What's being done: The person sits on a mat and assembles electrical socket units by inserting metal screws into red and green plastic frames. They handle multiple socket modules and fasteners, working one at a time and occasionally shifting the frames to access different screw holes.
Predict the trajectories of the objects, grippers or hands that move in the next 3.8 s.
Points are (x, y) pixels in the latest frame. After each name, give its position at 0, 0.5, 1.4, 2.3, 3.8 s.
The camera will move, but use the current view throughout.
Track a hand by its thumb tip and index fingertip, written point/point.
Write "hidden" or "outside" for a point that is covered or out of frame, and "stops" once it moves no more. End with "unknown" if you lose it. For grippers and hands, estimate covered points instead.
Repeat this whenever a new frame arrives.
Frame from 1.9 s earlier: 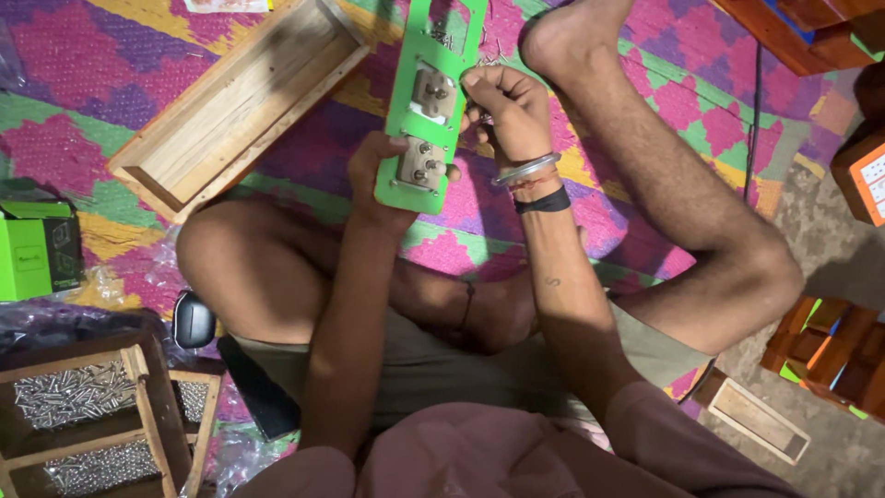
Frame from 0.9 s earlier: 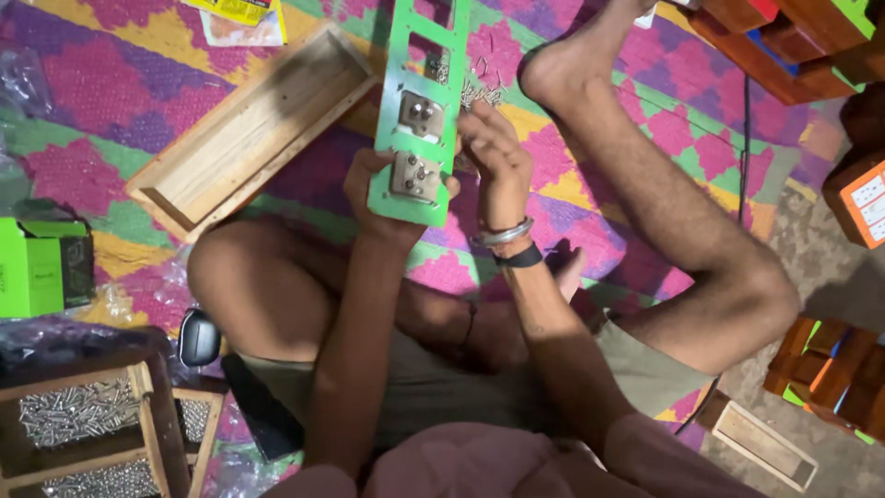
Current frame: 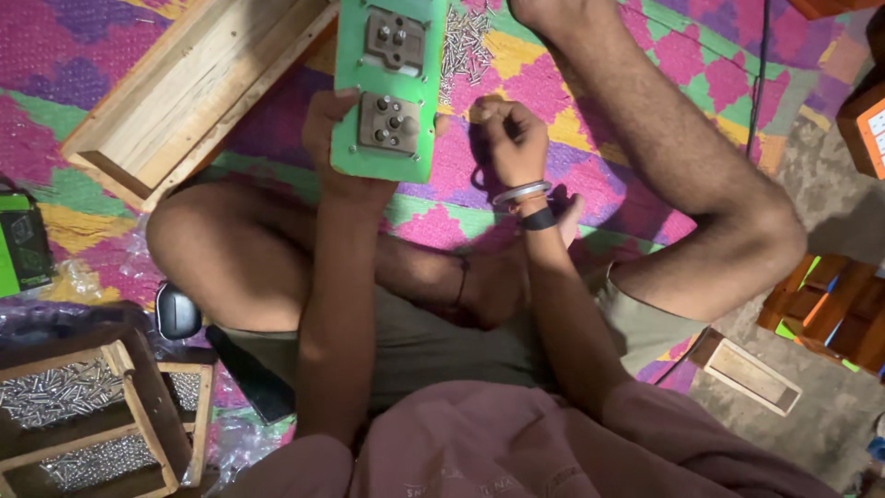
green plastic frame with socket modules: (394, 35) (403, 42) (408, 41) (399, 35) (357, 19)
left hand: (345, 96)/(391, 65) (355, 98)/(400, 67) (368, 102)/(426, 86) (361, 97)/(393, 87) (325, 95)/(354, 62)
right hand: (489, 113)/(484, 109) (454, 121)/(457, 115) (458, 88)/(451, 87) (447, 117)/(441, 96) (431, 118)/(433, 114)

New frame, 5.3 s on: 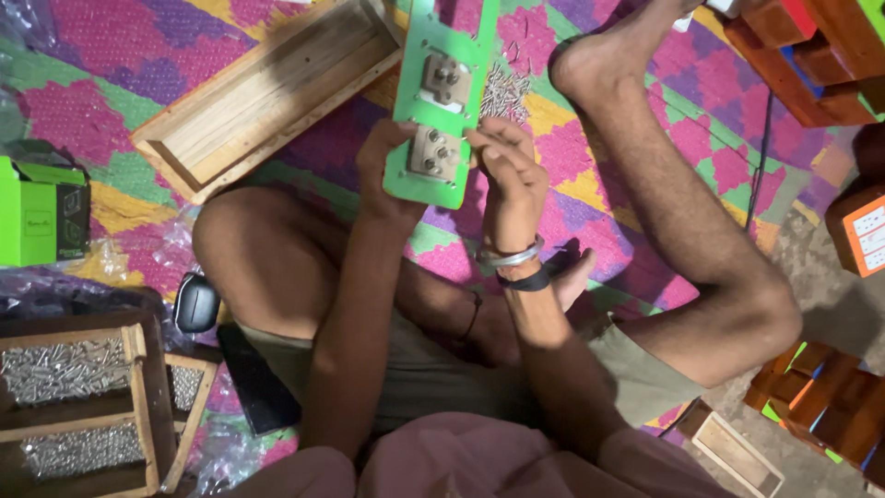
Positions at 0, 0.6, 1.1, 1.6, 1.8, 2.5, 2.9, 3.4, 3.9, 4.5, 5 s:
green plastic frame with socket modules: (447, 69) (453, 68) (454, 69) (432, 78) (427, 76) (461, 88) (463, 89) (465, 79) (470, 83) (475, 91) (486, 93)
left hand: (404, 126)/(442, 109) (409, 126)/(449, 115) (411, 121)/(450, 109) (395, 129)/(416, 119) (396, 129)/(423, 113) (436, 146)/(461, 148) (442, 148)/(469, 147) (432, 157)/(456, 158) (440, 163)/(455, 116) (449, 172)/(468, 133) (452, 164)/(472, 116)
right hand: (495, 152)/(484, 129) (499, 151)/(485, 124) (504, 153)/(489, 127) (490, 162)/(492, 150) (484, 152)/(488, 145) (475, 59)/(476, 59) (478, 62)/(474, 62) (473, 77)/(476, 73) (480, 70)/(486, 73) (484, 65)/(503, 63) (493, 82)/(521, 65)

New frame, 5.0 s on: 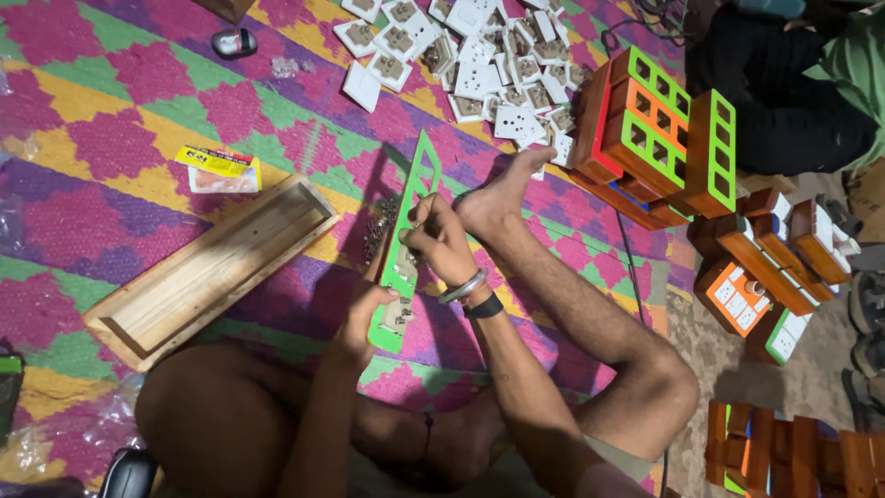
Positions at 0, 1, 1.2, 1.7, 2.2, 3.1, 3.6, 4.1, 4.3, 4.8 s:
green plastic frame with socket modules: (402, 241) (409, 235) (396, 246) (378, 250) (393, 243) (396, 237) stops
left hand: (387, 296)/(396, 259) (376, 287)/(381, 249) (360, 289)/(368, 252) (348, 291)/(346, 247) (363, 289)/(365, 245) (380, 290)/(380, 249) (384, 292)/(383, 254) stops
right hand: (406, 233)/(422, 219) (411, 214)/(436, 206) (430, 215)/(441, 216) (425, 282)/(425, 274) (426, 262)/(428, 257) (404, 256)/(405, 246) (401, 256)/(403, 249) (403, 250)/(406, 247) (399, 261)/(403, 253) (399, 263)/(401, 254)

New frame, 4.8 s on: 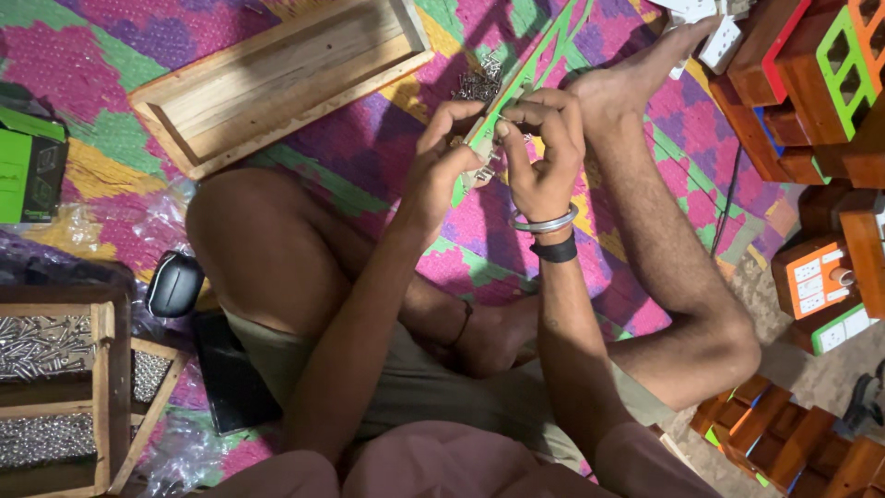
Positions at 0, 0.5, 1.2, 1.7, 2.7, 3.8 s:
green plastic frame with socket modules: (510, 86) (510, 85) (513, 86) (517, 90) (566, 109) (450, 20)
left hand: (475, 156)/(482, 109) (476, 156)/(483, 109) (478, 157)/(486, 109) (479, 162)/(491, 115) (506, 194)/(490, 87) (414, 91)/outside
right hand: (503, 125)/(511, 114) (502, 124)/(511, 113) (506, 125)/(514, 114) (525, 106)/(538, 108) (573, 130)/(566, 117) (609, 42)/(632, 32)

